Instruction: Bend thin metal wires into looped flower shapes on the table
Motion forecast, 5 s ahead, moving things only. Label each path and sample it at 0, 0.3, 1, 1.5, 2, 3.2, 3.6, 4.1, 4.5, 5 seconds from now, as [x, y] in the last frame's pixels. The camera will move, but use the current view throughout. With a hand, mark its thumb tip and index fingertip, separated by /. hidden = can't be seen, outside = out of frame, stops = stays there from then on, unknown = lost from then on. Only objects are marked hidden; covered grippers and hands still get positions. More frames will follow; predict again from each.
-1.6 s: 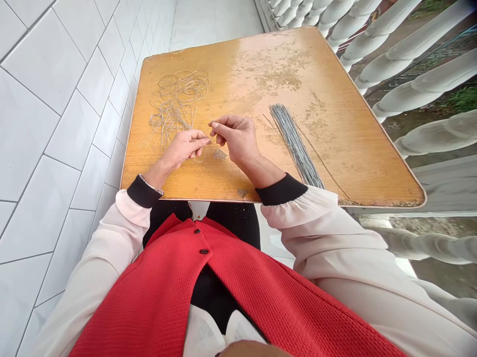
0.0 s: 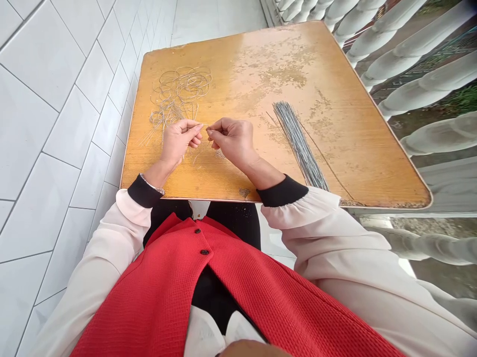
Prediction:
thin metal wire: [204, 129] [204, 127] [208, 129] [207, 135] [211, 137] [211, 135] [200, 133] stops
left hand: [203, 124]/[202, 129] [201, 121]/[201, 126] [205, 125]/[204, 133] [207, 125]/[203, 139] [209, 132]/[210, 141] [208, 136]/[210, 142] [201, 118]/[200, 127] [199, 117]/[200, 123] [205, 125]/[203, 133] [202, 138]/[202, 143]
right hand: [204, 131]/[207, 137] [202, 129]/[209, 133] [207, 123]/[213, 127] [209, 121]/[214, 127] [210, 118]/[217, 123] [212, 114]/[217, 122] [201, 126]/[206, 134] [201, 127]/[210, 131] [200, 127]/[211, 133] [198, 130]/[210, 136]

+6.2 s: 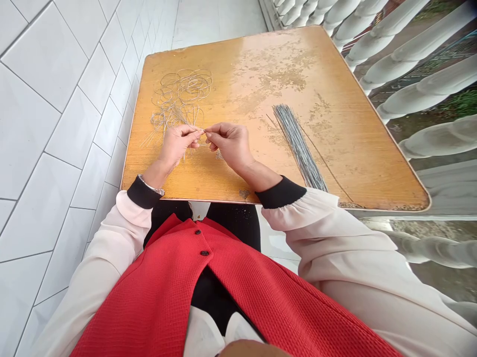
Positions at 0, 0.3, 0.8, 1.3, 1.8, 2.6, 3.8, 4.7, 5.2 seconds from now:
left hand: [204, 131]/[203, 134] [203, 132]/[201, 136] [195, 124]/[194, 127] [196, 127]/[196, 131] [197, 127]/[196, 130] [204, 132]/[199, 137] [200, 129]/[197, 134] stops
right hand: [202, 134]/[205, 136] [204, 134]/[203, 138] [199, 133]/[201, 138] [201, 145]/[203, 152] [199, 134]/[203, 141] [203, 144]/[206, 149] [203, 134]/[207, 141] [203, 139]/[207, 143] [208, 122]/[209, 126]

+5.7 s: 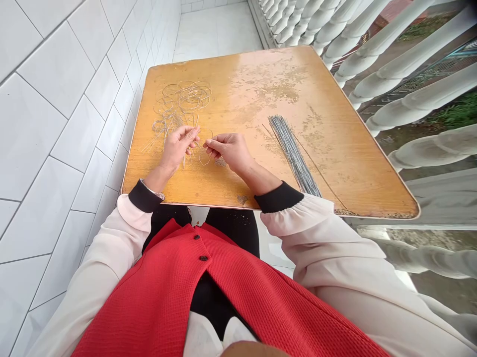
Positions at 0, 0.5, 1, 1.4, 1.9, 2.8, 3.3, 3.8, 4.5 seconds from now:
thin metal wire: [202, 142] [201, 143] [199, 142] [203, 144] [205, 143] [204, 146] [203, 147] [203, 145] [210, 147]
left hand: [198, 128]/[198, 136] [197, 134]/[198, 137] [197, 134]/[196, 139] [202, 138]/[201, 142] [202, 137]/[200, 141] [199, 137]/[197, 140] [200, 135]/[197, 139] [199, 129]/[199, 138] [206, 155]/[209, 152]
right hand: [203, 141]/[206, 149] [201, 142]/[204, 143] [200, 141]/[203, 143] [203, 139]/[204, 144] [206, 137]/[207, 141] [203, 140]/[210, 144] [202, 140]/[207, 144] [206, 137]/[212, 141] [208, 135]/[215, 141]

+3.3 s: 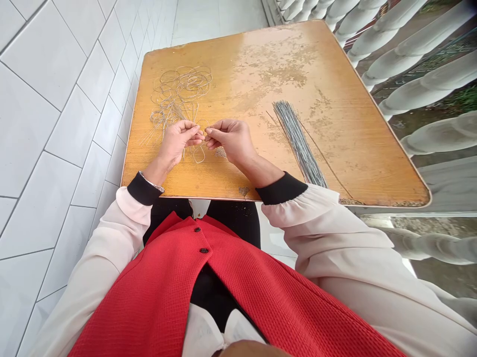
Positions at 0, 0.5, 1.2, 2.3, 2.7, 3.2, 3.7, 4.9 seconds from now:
left hand: [199, 125]/[197, 129] [198, 119]/[199, 128] [206, 146]/[209, 143] [205, 140]/[205, 143] [202, 135]/[201, 140] [203, 132]/[203, 139] [206, 145]/[204, 149] [206, 130]/[202, 132]

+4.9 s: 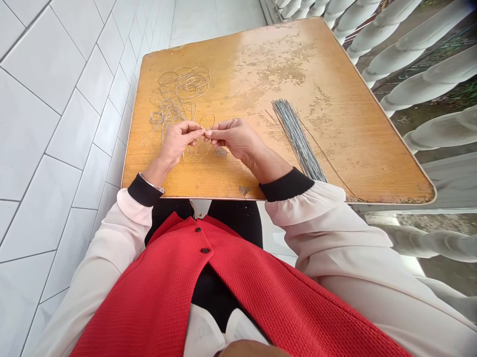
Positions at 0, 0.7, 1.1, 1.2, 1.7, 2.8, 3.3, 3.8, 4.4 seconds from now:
thin metal wire: [205, 134] [198, 135] [198, 134] [197, 133] [197, 135] [193, 132] [192, 132] [201, 135] [206, 140]
left hand: [205, 130]/[201, 132] [193, 121]/[191, 124] [195, 123]/[192, 125] [195, 123]/[192, 126] [186, 117]/[182, 121] [186, 122]/[183, 123] [183, 120]/[182, 120] [197, 128]/[198, 129] [211, 127]/[208, 135]
right hand: [199, 134]/[207, 136] [195, 140]/[202, 145] [199, 138]/[198, 139] [200, 138]/[197, 139] [213, 129]/[210, 128] [215, 122]/[213, 116] [199, 149]/[199, 151] [205, 116]/[206, 123] [209, 111]/[207, 126]

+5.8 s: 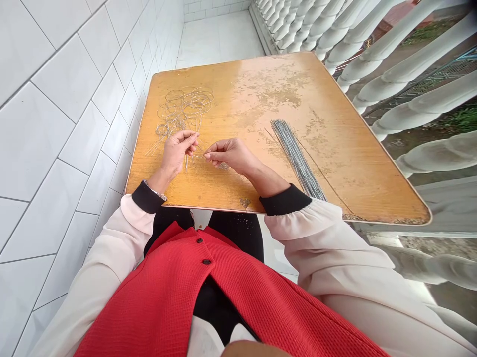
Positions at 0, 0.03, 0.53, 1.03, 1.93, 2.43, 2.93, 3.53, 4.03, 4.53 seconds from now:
thin metal wire: [199, 149] [199, 148] [203, 139] [200, 146] [205, 141] [204, 141] [203, 142] stops
right hand: [198, 156]/[208, 157] [199, 155]/[208, 156] [215, 132]/[216, 137] unknown

